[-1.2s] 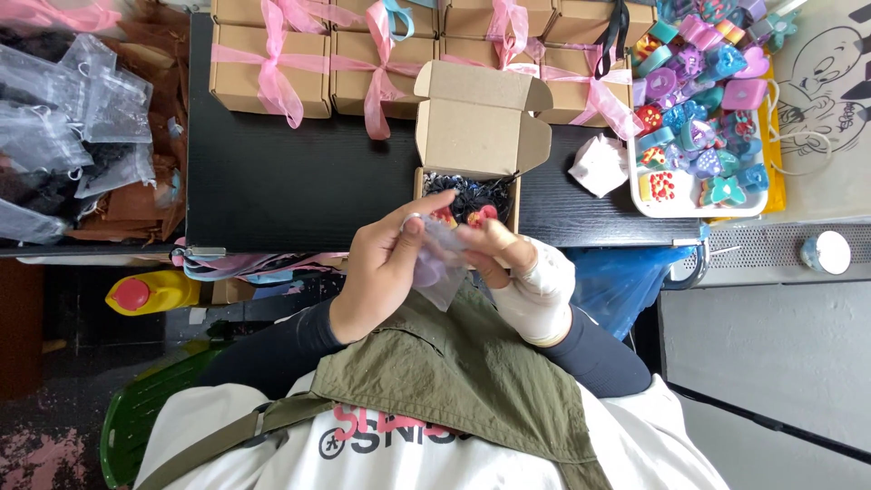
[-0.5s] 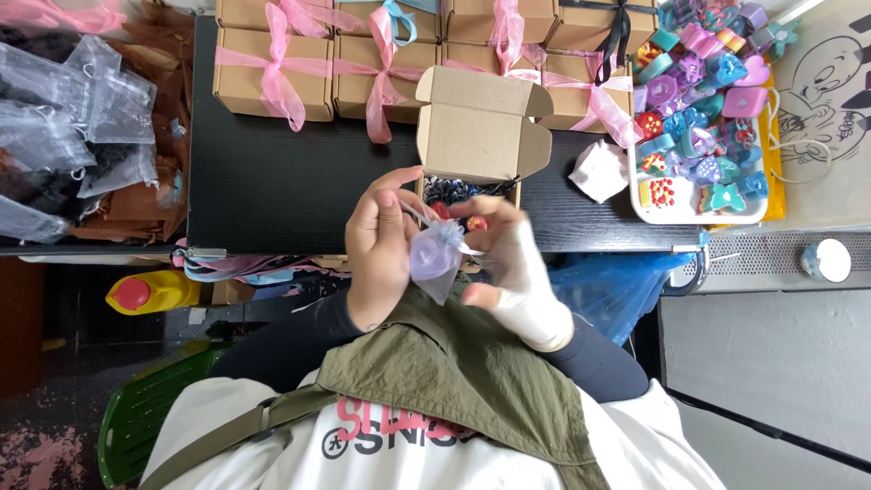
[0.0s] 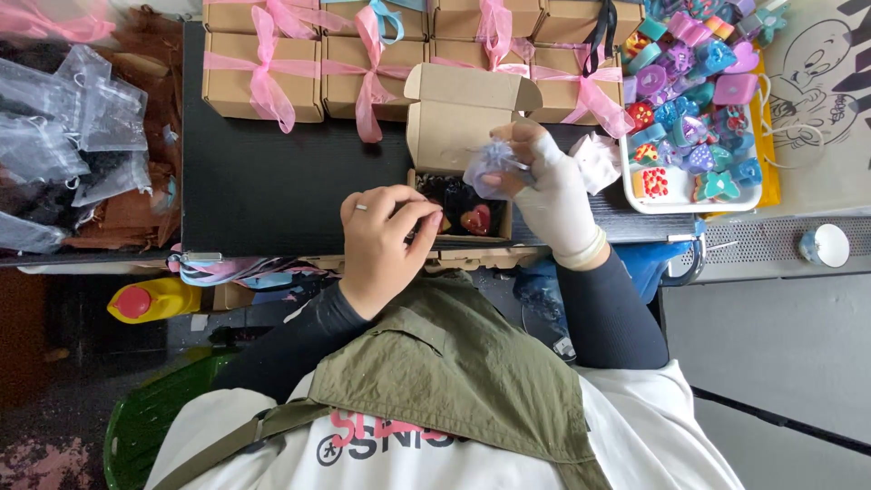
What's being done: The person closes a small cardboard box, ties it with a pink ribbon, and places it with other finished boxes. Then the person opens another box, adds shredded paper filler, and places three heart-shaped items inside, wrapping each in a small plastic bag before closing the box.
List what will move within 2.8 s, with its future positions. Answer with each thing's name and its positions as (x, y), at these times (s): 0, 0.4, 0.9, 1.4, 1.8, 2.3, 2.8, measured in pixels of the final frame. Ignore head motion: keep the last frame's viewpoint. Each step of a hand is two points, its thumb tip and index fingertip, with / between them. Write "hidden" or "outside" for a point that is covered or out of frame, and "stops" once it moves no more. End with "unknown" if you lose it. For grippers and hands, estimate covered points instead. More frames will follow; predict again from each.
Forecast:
sheer drawstring bag with purple item: (493, 170) (459, 182) (462, 180) (468, 193) (466, 193) (464, 185) (464, 185)
left hand: (436, 213)/(432, 207) (431, 224)/(427, 220) (453, 201)/(449, 185) (465, 206)/(455, 185) (467, 195)/(450, 187) (448, 192)/(410, 153) (436, 224)/(405, 158)
right hand: (489, 178)/(502, 132) (465, 193)/(455, 157) (465, 193)/(462, 161) (484, 194)/(490, 179) (479, 212)/(476, 170) (569, 180)/(592, 143) (526, 189)/(563, 128)

